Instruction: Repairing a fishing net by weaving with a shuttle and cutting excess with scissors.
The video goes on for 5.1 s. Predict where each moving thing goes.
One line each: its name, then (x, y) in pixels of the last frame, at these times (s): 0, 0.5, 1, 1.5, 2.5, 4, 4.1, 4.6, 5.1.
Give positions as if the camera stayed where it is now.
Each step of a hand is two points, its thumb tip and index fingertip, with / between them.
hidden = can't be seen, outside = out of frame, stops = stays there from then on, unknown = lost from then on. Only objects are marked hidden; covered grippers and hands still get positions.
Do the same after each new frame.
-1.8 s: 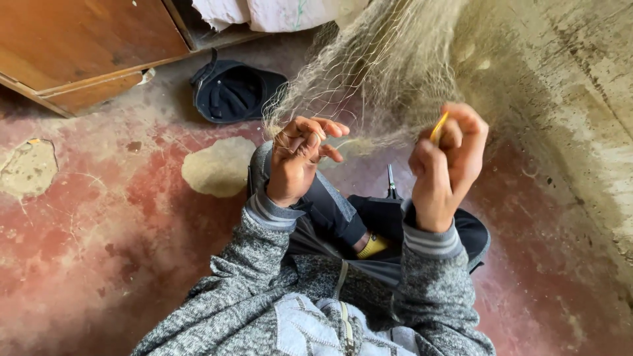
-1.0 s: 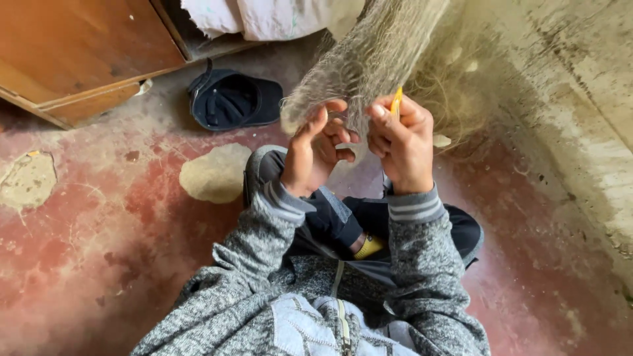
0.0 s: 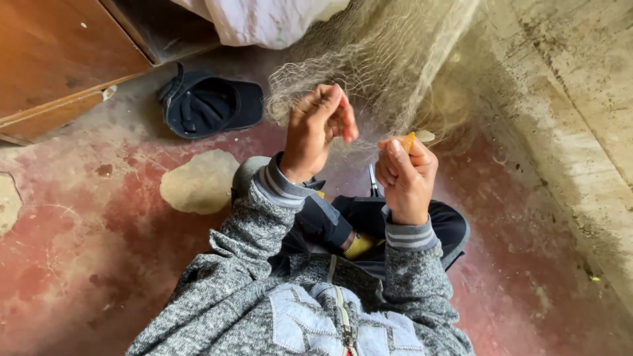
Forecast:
yellow netting shuttle: (407, 144) (410, 148) (449, 155) (433, 150) hidden (464, 69) (468, 85) (481, 113) (418, 91)
pale mesh fishing net: (381, 64) (383, 67) (433, 83) (414, 73) (381, 57) (389, 63) (384, 63) (389, 60) (391, 63)
left hand: (335, 90)/(345, 106) (333, 103)/(334, 108) (392, 118)/(396, 118) (378, 110)/(372, 106) (371, 116)/(382, 109) (362, 82)/(371, 85) (360, 81)/(369, 84) (361, 87)/(363, 90) (353, 84)/(361, 93)
right hand: (393, 142)/(382, 144) (396, 144)/(386, 148) (435, 147)/(426, 152) (420, 142)/(412, 147) outside/(519, 6) (447, 68)/(429, 67) (455, 80)/(435, 77) (493, 105)/(472, 104) (421, 102)/(408, 77)

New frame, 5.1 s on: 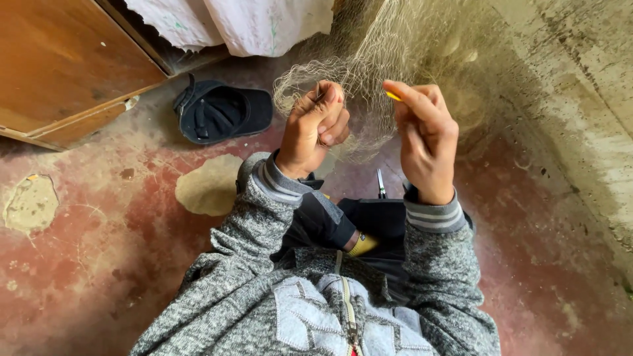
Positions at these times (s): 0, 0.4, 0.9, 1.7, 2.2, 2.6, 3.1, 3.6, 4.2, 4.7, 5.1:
yellow netting shuttle: (396, 98) (382, 99) (373, 103) (356, 109) (310, 171) (325, 209) (391, 149) (376, 142) (372, 146) (369, 145) (367, 144)
pale mesh fishing net: (371, 69) (367, 67) (365, 67) (360, 66) (363, 77) (373, 84) (380, 87) (384, 88) (376, 90) stops
left hand: (334, 90)/(342, 99) (327, 88)/(334, 96) (333, 93)/(338, 99) (336, 104)/(343, 109) (336, 109)/(340, 112) (341, 111)/(346, 118) (359, 125)/(361, 129) (361, 130)/(363, 134) (354, 129)/(357, 134) stops
right hand: (400, 109)/(385, 85) (386, 104)/(379, 98) (379, 106)/(375, 101) (363, 110)/(369, 92) (310, 183)/(303, 190) (335, 202)/(317, 200) (394, 157)/(390, 147) (382, 147)/(379, 139) (376, 149)/(373, 141) (374, 149)/(371, 141) (373, 148)/(370, 136)

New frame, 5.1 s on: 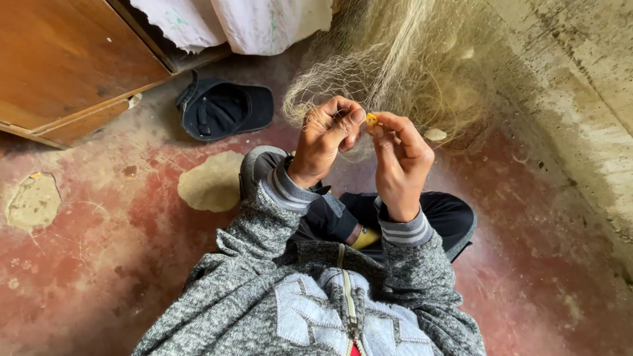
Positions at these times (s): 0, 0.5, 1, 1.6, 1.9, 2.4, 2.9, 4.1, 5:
yellow netting shuttle: (372, 122) (362, 124) (417, 143) (392, 155) (391, 160) (377, 185) (380, 187) (371, 206) (406, 186)
pale mesh fishing net: (376, 69) (371, 61) (365, 71) (360, 75) (363, 76) (370, 82) (370, 84) (374, 89) (364, 84)
left hand: (360, 112)/(362, 118) (356, 108)/(358, 115) (341, 100)/(346, 106) (341, 104)/(346, 103) (345, 108)/(346, 106) (344, 109)/(347, 110) (344, 111)/(349, 110) (350, 114)/(353, 115) (328, 107)/(333, 112)
right hand: (378, 125)/(375, 114) (364, 121)/(361, 113) (416, 149)/(416, 138) (372, 148)/(366, 143) (370, 153)/(365, 150) (357, 175)/(348, 171) (360, 176)/(351, 174) (351, 197)/(344, 192) (385, 173)/(379, 174)

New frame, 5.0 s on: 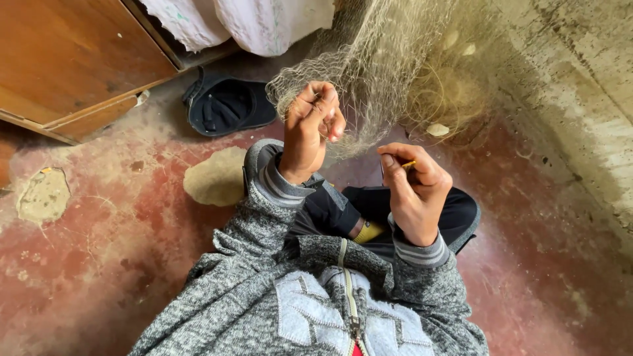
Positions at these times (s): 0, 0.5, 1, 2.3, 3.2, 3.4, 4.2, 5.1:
yellow netting shuttle: (408, 165) (413, 152) (415, 155) (352, 68) (347, 73) (359, 78) (409, 56) (411, 62)
pale mesh fishing net: (366, 67) (343, 58) (356, 53) (355, 25) (358, 26) (357, 29) (358, 40) (358, 42)
left hand: (331, 90)/(336, 96) (327, 83)/(325, 79) (335, 94)/(319, 87) (320, 77)/(331, 78) (326, 82)/(334, 83) (328, 77)/(336, 80) (327, 89)/(334, 73) (329, 88)/(338, 78)
right hand: (387, 153)/(380, 154) (393, 142)/(386, 143) (394, 144)/(387, 142) (357, 73)/(351, 71) (339, 76)/(333, 71) (367, 77)/(369, 69) (391, 63)/(384, 57) (389, 47)/(383, 46)

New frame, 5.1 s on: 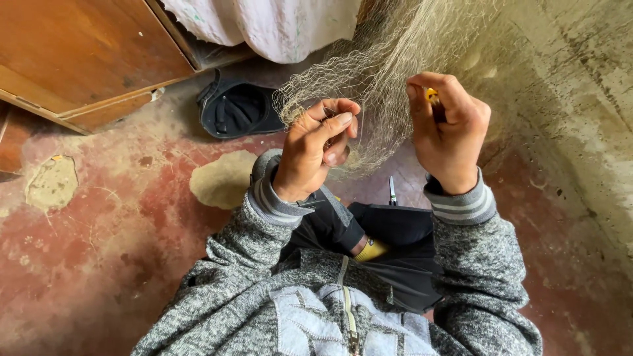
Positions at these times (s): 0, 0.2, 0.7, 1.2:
yellow netting shuttle: (435, 102) (442, 88) (388, 186) (389, 199)
pale mesh fishing net: (381, 74) (381, 77) (385, 77) (398, 85)
left hand: (347, 117)/(357, 107) (344, 116)/(352, 109) (349, 106)/(362, 94) (376, 108)/(383, 106)
right hand: (414, 84)/(408, 83) (423, 74)/(416, 75) (377, 169)/(369, 167) (375, 182)/(366, 175)

